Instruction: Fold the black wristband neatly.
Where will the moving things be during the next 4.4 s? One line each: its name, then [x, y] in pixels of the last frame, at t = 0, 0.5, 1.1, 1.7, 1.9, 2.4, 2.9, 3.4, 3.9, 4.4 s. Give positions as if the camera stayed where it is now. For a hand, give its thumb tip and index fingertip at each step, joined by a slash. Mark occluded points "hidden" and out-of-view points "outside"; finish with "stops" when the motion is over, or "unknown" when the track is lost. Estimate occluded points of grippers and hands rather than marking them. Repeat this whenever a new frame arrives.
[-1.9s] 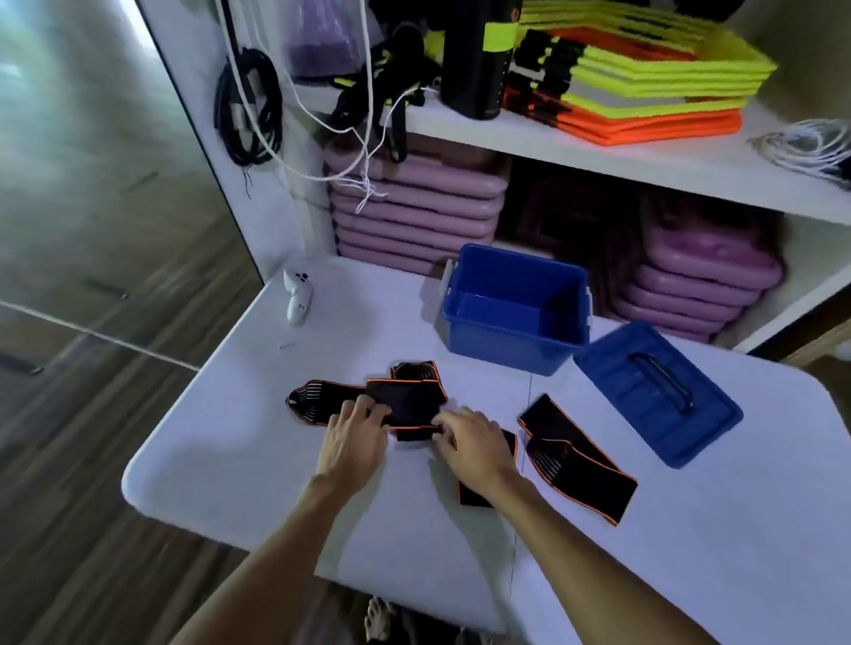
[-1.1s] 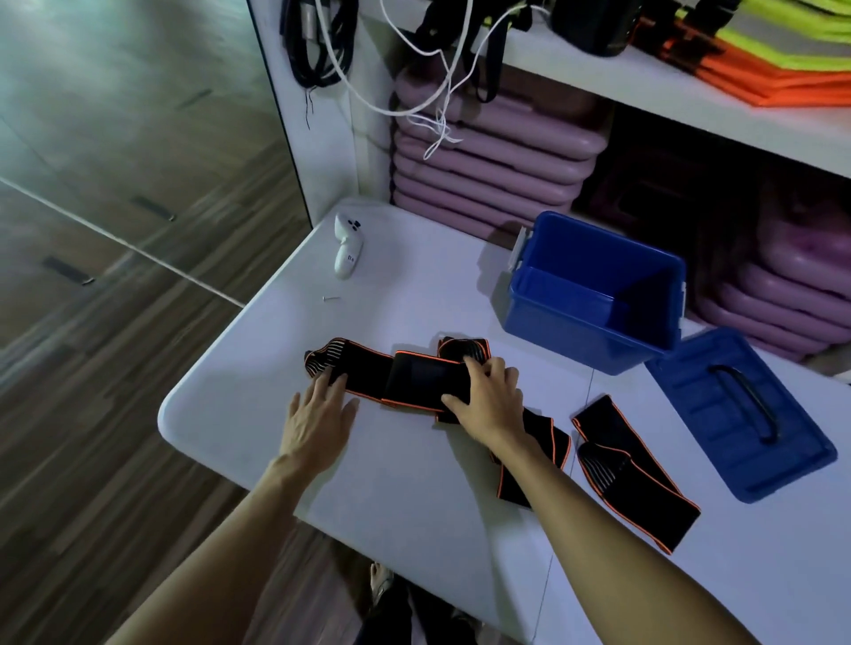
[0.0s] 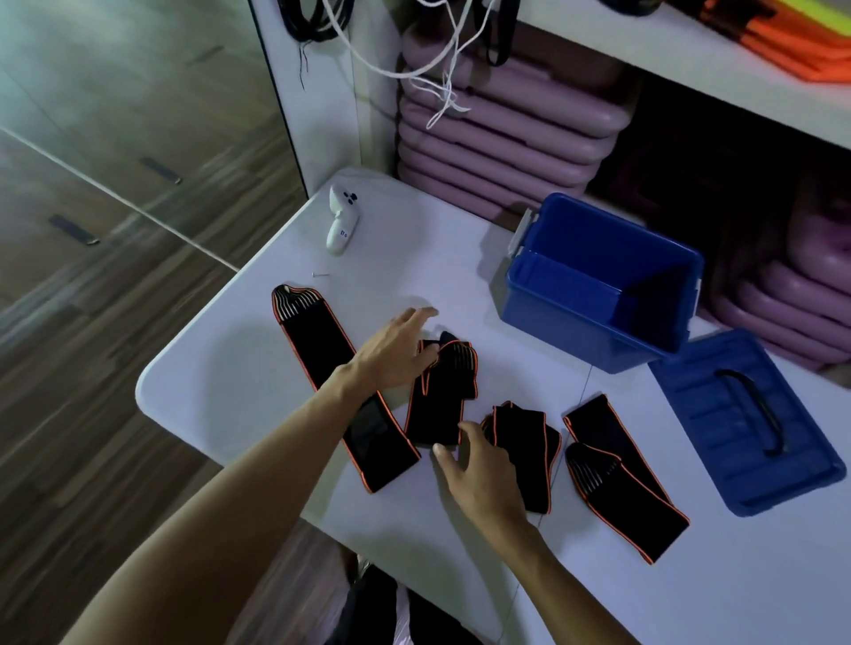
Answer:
black wristband with orange trim: [440, 392] [462, 371] [341, 396] [333, 363] [329, 366] [333, 378] [337, 378] [344, 376] [347, 378] [348, 385]
left hand: [435, 346]/[438, 318] [404, 296]/[409, 293] [295, 301]/[283, 291] [281, 272]/[279, 274] [280, 276]/[276, 275] [330, 344]/[307, 311] [319, 325]/[295, 298] [311, 325]/[285, 303] [319, 341]/[291, 314] [315, 342]/[294, 320]
right hand: [436, 438]/[456, 419] [475, 424]/[474, 398] [427, 467]/[403, 447] [346, 467]/[409, 398] [343, 485]/[387, 404] [381, 488]/[395, 420] [380, 489]/[392, 425] [382, 488]/[393, 428] [381, 487]/[391, 425] [391, 481]/[397, 436]

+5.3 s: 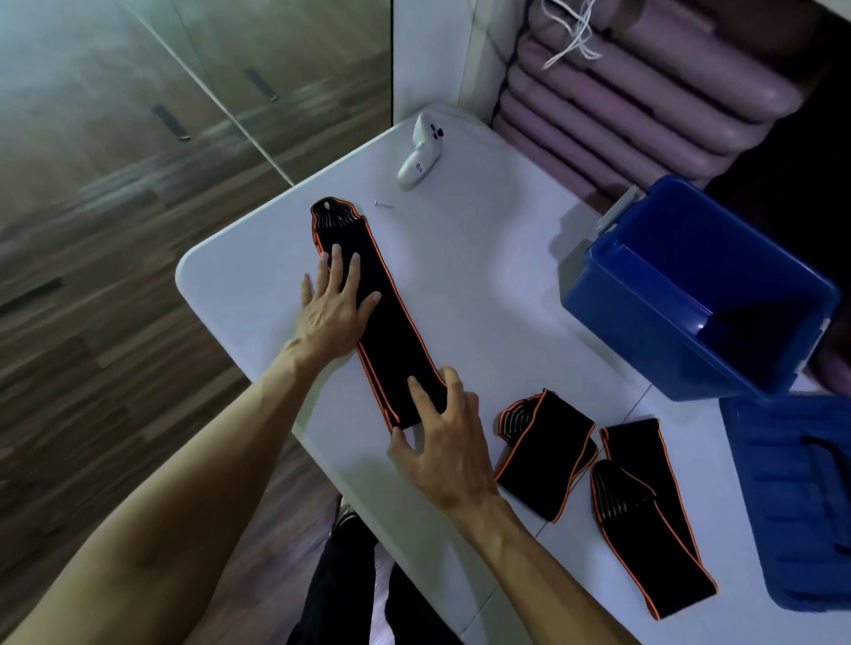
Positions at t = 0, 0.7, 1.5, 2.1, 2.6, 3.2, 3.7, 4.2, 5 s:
black wristband with orange trim: [376, 379] [371, 295] [384, 325] [381, 319] [406, 317] [415, 319] [414, 314] [413, 312] [411, 300]
black wristband with orange trim: [384, 323] [380, 303] [382, 321] [379, 315] [403, 313] [412, 317] [411, 314] [410, 313] [409, 303]
left hand: [375, 295]/[351, 256] [390, 351]/[382, 311] [391, 443]/[383, 404] [391, 429]/[388, 406] [377, 402]/[381, 390] [385, 367]/[382, 374] [395, 363]/[383, 354] [392, 360]/[381, 352] [394, 383]/[389, 352]
right hand: [393, 427]/[416, 378] [393, 427]/[413, 376] [404, 426]/[410, 383] [429, 416]/[414, 389] [412, 402]/[409, 391] [421, 379]/[417, 367] [421, 366]/[420, 356] [420, 370]/[416, 363] [420, 389]/[423, 351]

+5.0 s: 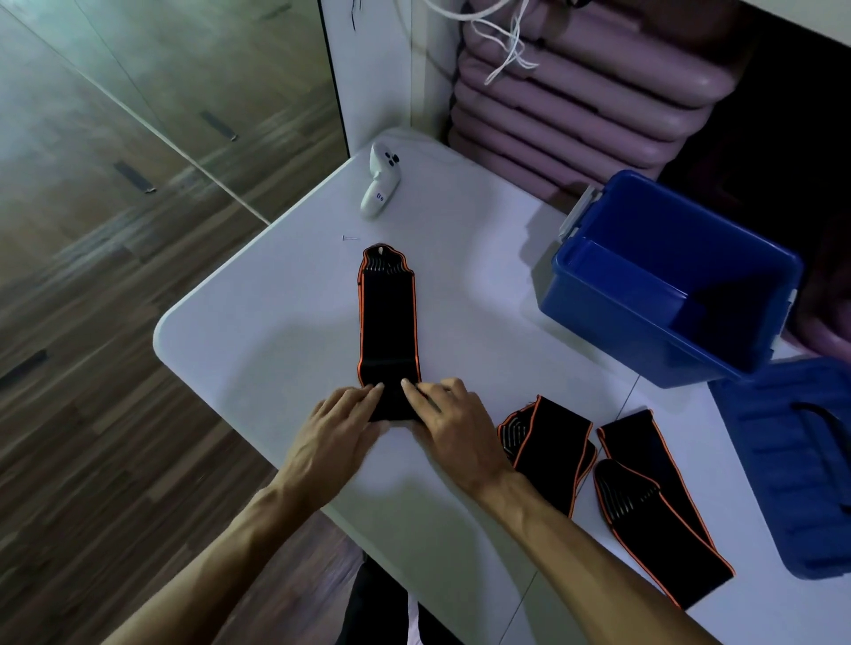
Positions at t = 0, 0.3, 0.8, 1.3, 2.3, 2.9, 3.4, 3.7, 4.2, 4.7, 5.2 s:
black wristband with orange trim: [388, 335] [389, 327] [391, 337] [388, 341] [391, 340] [386, 336] [384, 336] [381, 339] [418, 336] [534, 350] [610, 300]
black wristband with orange trim: [388, 335] [389, 327] [391, 337] [388, 341] [391, 340] [386, 336] [384, 336] [381, 339] [418, 336] [534, 350] [610, 300]
left hand: [385, 419]/[376, 386] [378, 385]/[370, 371] [384, 333]/[391, 304] [371, 327]/[375, 299] [370, 380]/[366, 359] [378, 371]/[369, 346] [373, 373]/[367, 336] [363, 338]/[349, 327] [403, 357]/[398, 313] [508, 357]/[527, 336] [573, 292]/[603, 263]
right hand: [413, 418]/[410, 380] [408, 389]/[406, 368] [409, 387]/[402, 366] [404, 378]/[397, 364] [405, 380]/[402, 353] [403, 344]/[415, 344] [400, 375]/[407, 336] [393, 339]/[407, 324] [430, 364]/[440, 315] [537, 375]/[549, 340] [622, 335]/[647, 285]

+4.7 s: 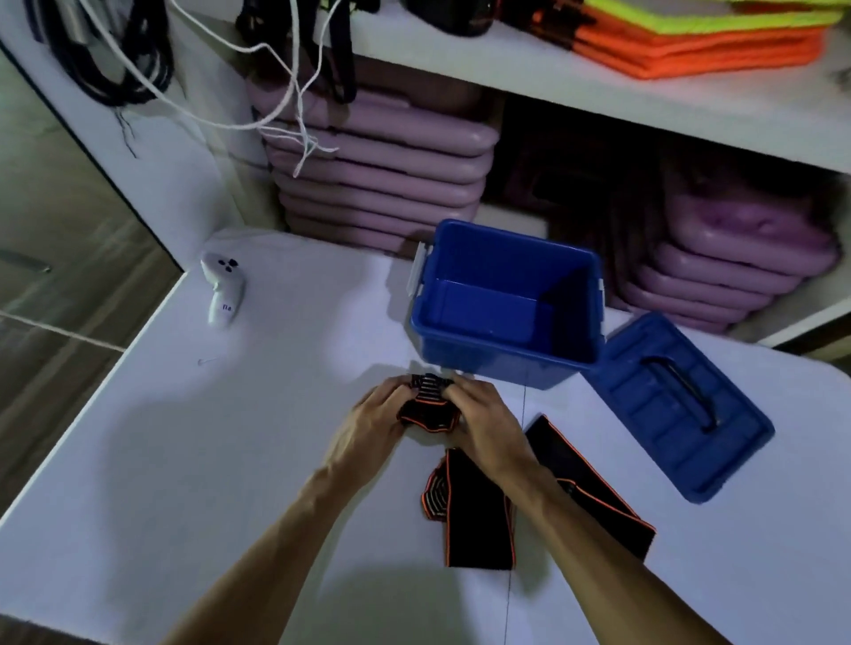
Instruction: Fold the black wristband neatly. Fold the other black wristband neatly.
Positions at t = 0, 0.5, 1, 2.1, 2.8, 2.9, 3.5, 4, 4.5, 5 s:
black wristband with orange trim: [428, 406] [466, 349] [436, 384] [436, 374] stops
black wristband with orange trim: [428, 406] [466, 349] [436, 384] [436, 374] stops
black wristband with orange trim: [475, 509] [475, 509] [475, 509] [492, 529] [420, 585] [404, 545] [410, 564] [403, 572] [380, 573] [431, 593]
black wristband with orange trim: [592, 485] [592, 485] [592, 485] [592, 485] [592, 485] [592, 485] [592, 485] [592, 485] [592, 485] [576, 505]
left hand: [406, 423]/[415, 398] [432, 355]/[447, 321] [412, 391]/[419, 370] [449, 500]/[435, 459] [299, 473]/[333, 430] [291, 450]/[308, 417] [270, 497]/[289, 442] [269, 473]/[278, 422] [265, 446]/[251, 426] [471, 495]/[471, 485]
right hand: [439, 428]/[438, 391] [486, 376]/[489, 326] [459, 403]/[453, 369] [470, 575]/[515, 500] [512, 580]/[515, 531] [537, 562]/[525, 533] [543, 593]/[564, 554] [541, 606]/[525, 559] [531, 573]/[552, 624] [621, 568]/[639, 522]

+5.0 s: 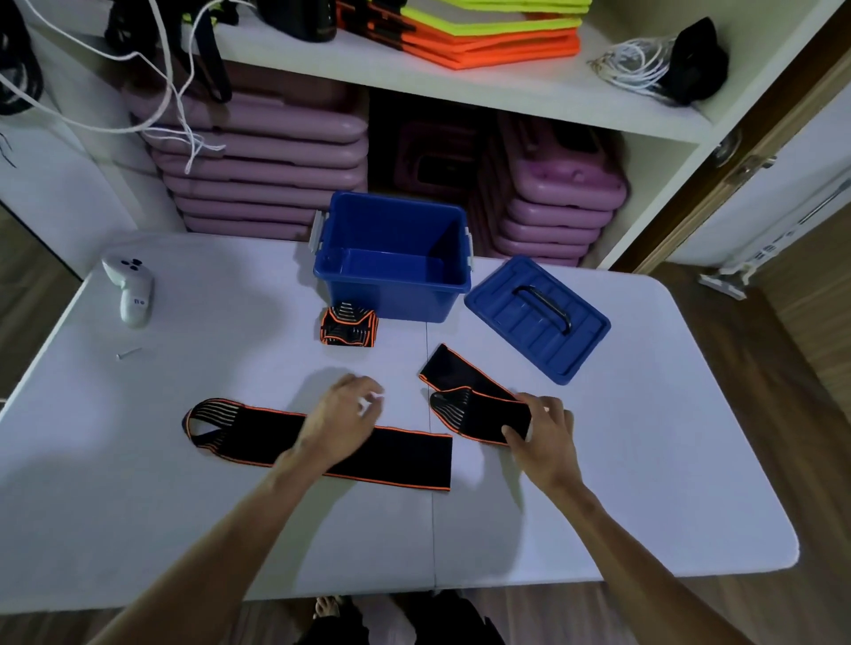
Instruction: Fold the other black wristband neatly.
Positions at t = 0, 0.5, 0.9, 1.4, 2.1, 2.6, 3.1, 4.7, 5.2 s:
black wristband with orange trim: [475, 400] [476, 411] [436, 461] [430, 442] [378, 440] [319, 428] [308, 446] [288, 450] [285, 451]
left hand: [387, 401]/[388, 397] [448, 389]/[451, 389] [404, 388]/[398, 400] [367, 471]/[369, 457] [296, 438]/[303, 426] [182, 420]/[176, 412] [155, 407]/[161, 396] unknown
right hand: [509, 430]/[517, 395] [522, 427]/[521, 416] [478, 493]/[470, 479] [452, 449]/[445, 413] [420, 405]/[413, 382] [424, 404]/[402, 422] [379, 432]/[363, 437] [366, 510]/[356, 458] [373, 512]/[360, 461]

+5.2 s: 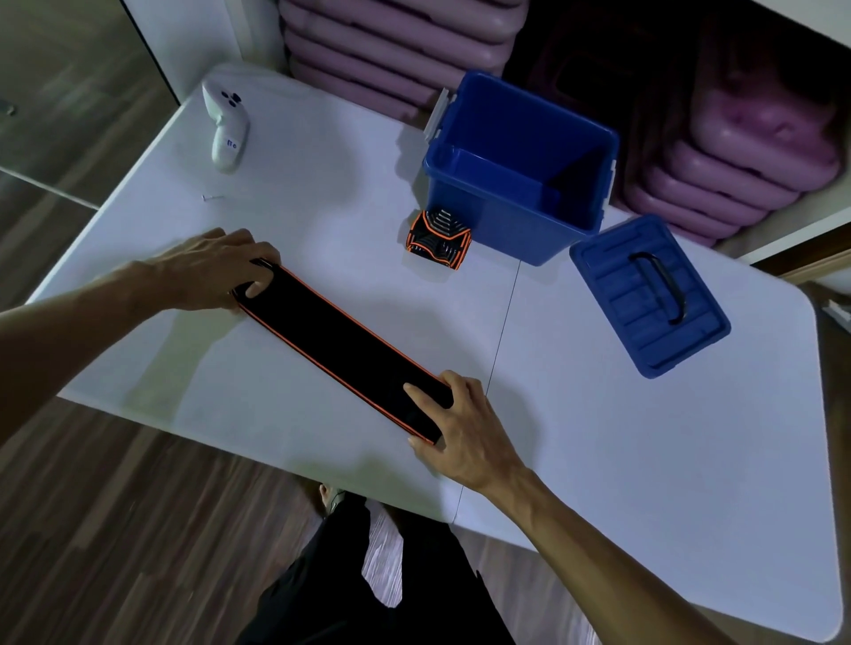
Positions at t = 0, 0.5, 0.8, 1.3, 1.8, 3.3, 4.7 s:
black wristband with orange trim: [332, 358] [332, 358] [332, 358] [337, 355] [338, 352] [324, 320] [312, 317]
black wristband with orange trim: [339, 346] [336, 349] [346, 354] [337, 355] [338, 352] [324, 320] [312, 317]
right hand: [413, 437]/[413, 384] [414, 443]/[415, 389] [413, 471]/[412, 395] [449, 438]/[414, 408] [427, 416]/[409, 401] [368, 358]/[360, 340] [355, 366]/[340, 318]

